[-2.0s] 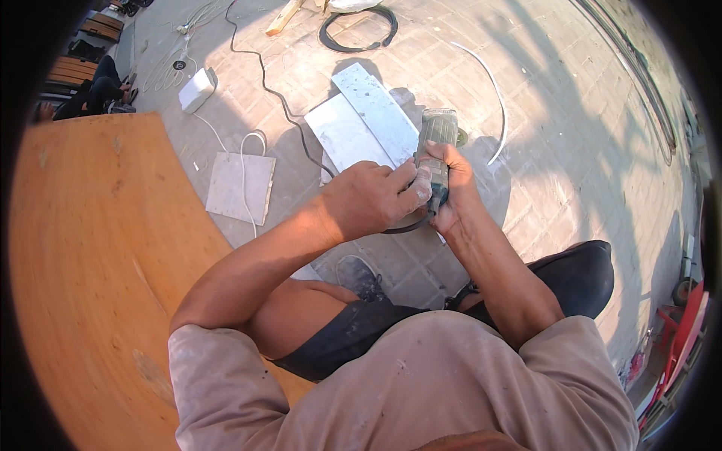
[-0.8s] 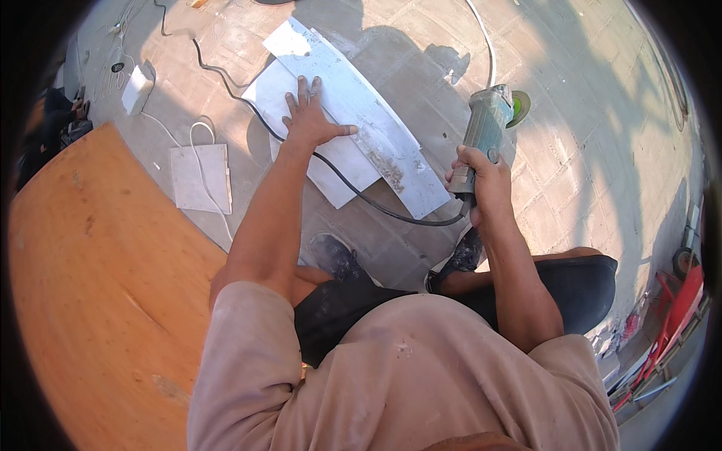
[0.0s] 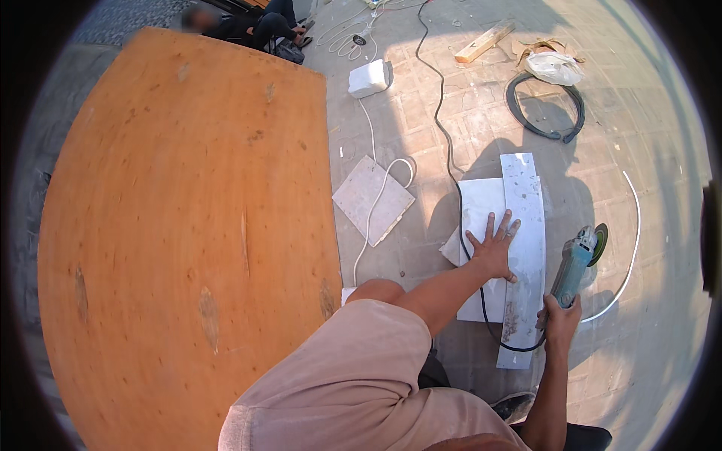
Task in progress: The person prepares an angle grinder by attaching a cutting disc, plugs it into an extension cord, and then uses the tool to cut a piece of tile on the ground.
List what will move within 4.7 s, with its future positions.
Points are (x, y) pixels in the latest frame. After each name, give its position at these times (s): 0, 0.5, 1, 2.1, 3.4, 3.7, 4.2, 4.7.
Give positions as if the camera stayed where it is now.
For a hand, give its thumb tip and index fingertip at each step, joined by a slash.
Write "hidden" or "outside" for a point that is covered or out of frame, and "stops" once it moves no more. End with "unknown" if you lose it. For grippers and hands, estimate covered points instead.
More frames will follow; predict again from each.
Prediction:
teal angle grinder: (573, 268) (538, 212) (527, 191) (525, 189) (528, 299) (524, 331) (523, 347) (529, 283)
right hand: (549, 295)/(560, 294) (524, 249)/(540, 240) (514, 226)/(528, 222) (515, 223)/(532, 217) (514, 339)/(529, 330) (511, 366)/(529, 356) (509, 383)/(528, 372) (516, 321)/(530, 318)

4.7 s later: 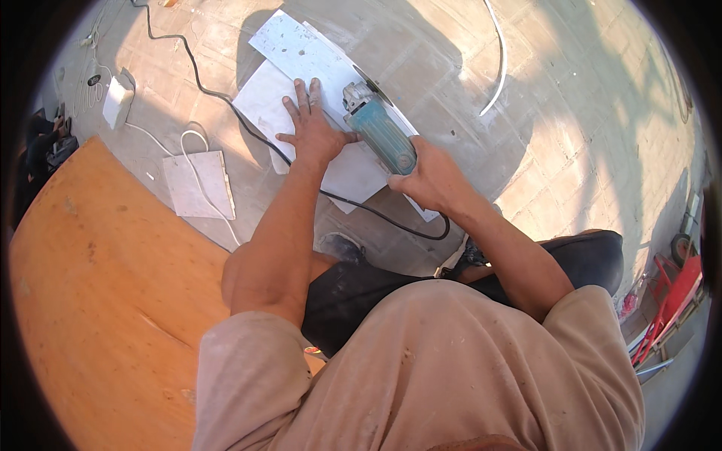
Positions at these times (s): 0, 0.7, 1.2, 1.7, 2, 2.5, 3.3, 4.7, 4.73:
teal angle grinder: (378, 129) (333, 81) (416, 178) (478, 193) (532, 170) (510, 193) (498, 211) (324, 53) (323, 52)
long narrow white tile strip: (338, 97) (338, 97) (338, 97) (338, 97) (350, 135) (288, 187) (248, 187) (240, 182) (240, 182)
left hand: (358, 140)/(315, 81) (358, 140)/(314, 86) (361, 138)/(314, 81) (373, 104)/(317, 74) (369, 91)/(310, 76) (284, 133)/(246, 153) (245, 143)/(213, 167) (310, 100)/(261, 92) (310, 101)/(261, 93)
right hand: (398, 178)/(414, 158) (355, 127)/(373, 104) (435, 223)/(450, 197) (478, 252)/(493, 222) (510, 228)/(520, 213) (489, 245)/(499, 225) (472, 258)/(484, 241) (327, 93)/(349, 66) (327, 92)/(349, 65)

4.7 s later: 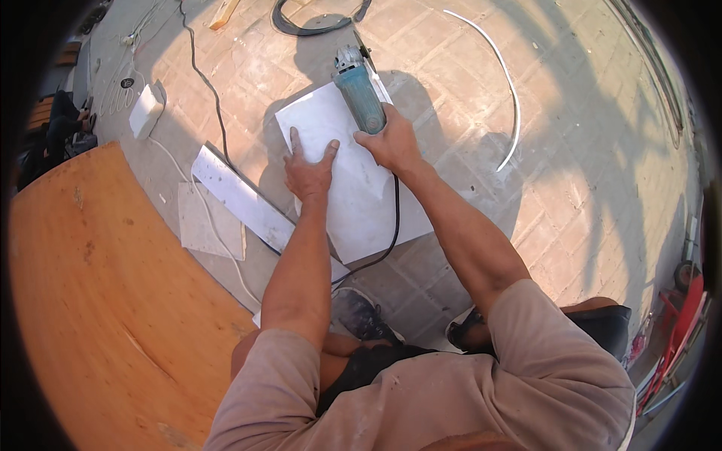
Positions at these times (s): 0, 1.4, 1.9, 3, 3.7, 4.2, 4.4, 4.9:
teal angle grinder: (360, 95) (359, 87) (362, 93) (364, 97) (366, 101) (370, 110) (371, 114) (375, 119)
right hand: (360, 134)/(381, 112) (358, 126)/(380, 108) (362, 135)/(383, 118) (364, 137)/(383, 123) (368, 143)/(388, 128) (371, 152)/(392, 135) (373, 156)/(393, 139) (374, 163)/(395, 143)

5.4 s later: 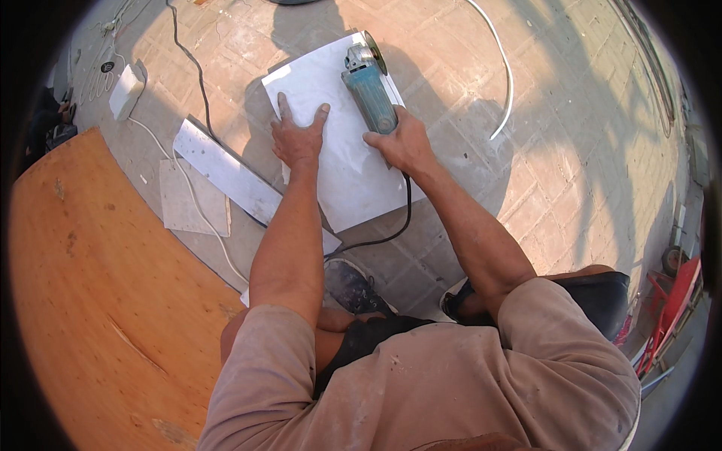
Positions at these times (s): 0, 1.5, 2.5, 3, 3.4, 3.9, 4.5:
teal angle grinder: (370, 92) (380, 113) (387, 127) (409, 134) (484, 116) (469, 123) (449, 134)
large white tile: (345, 132) (345, 132) (345, 132) (344, 128) (349, 129) (339, 135) (307, 136)
left hand: (329, 108)/(280, 96) (329, 108)/(280, 97) (329, 106)/(279, 96) (295, 100)/(277, 111) (275, 102)/(273, 110) (258, 111)/(260, 114) (239, 117)/(240, 125)
right hand: (370, 137)/(391, 119) (381, 159)/(399, 140) (387, 172)/(407, 148) (402, 187)/(422, 157) (456, 158)/(474, 145) (446, 170)/(466, 151) (433, 185)/(455, 157)

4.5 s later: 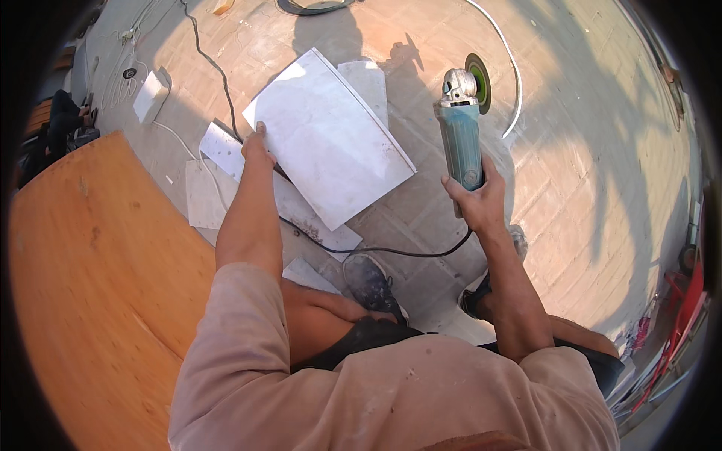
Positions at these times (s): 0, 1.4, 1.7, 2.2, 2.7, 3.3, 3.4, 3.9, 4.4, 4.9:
teal angle grinder: (460, 131) (355, 125) (356, 126) (355, 124) (356, 126) (361, 134) (362, 135) (366, 139) stops
large white tile: (328, 138) (320, 128) stops
left hand: (263, 121)/(264, 129) (288, 114)/(286, 122) (289, 116)/(285, 122) (289, 115)/(285, 123) (289, 116)/(285, 123) (290, 117)/(284, 125) (290, 116)/(284, 124) (291, 117)/(284, 126) (288, 114)/(283, 121) (288, 112)/(280, 124)
right hand: (447, 178)/(467, 152) (363, 169)/(383, 142) (363, 169)/(384, 140) (362, 167)/(382, 141) (363, 169)/(382, 142) (367, 176)/(384, 149) (367, 177)/(384, 150) (371, 182)/(388, 156) stops

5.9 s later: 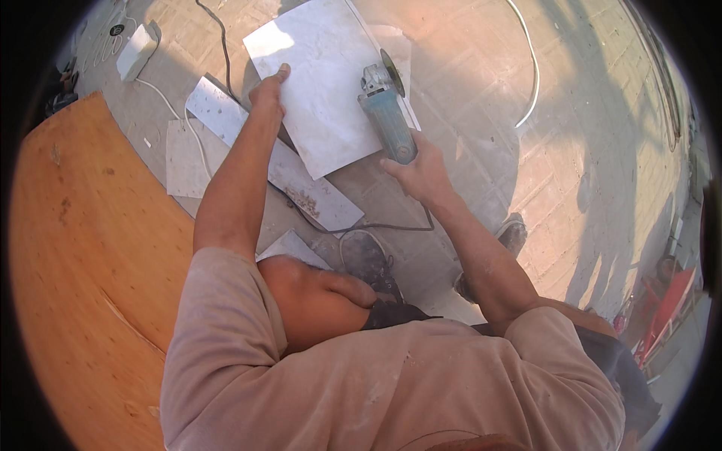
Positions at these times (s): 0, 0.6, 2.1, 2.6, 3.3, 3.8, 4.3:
teal angle grinder: (387, 116) (387, 118) (391, 128) (391, 130) (391, 131) (392, 133) (394, 136)
large white tile: (327, 83) (327, 79) (319, 78) stops
left hand: (291, 67)/(280, 75) (288, 65)/(277, 74) (280, 61)/(268, 72) (274, 61)/(266, 73) stops
right hand: (387, 162)/(404, 137) (387, 164)/(405, 137) (395, 174)/(410, 144) (396, 177)/(410, 146) stops

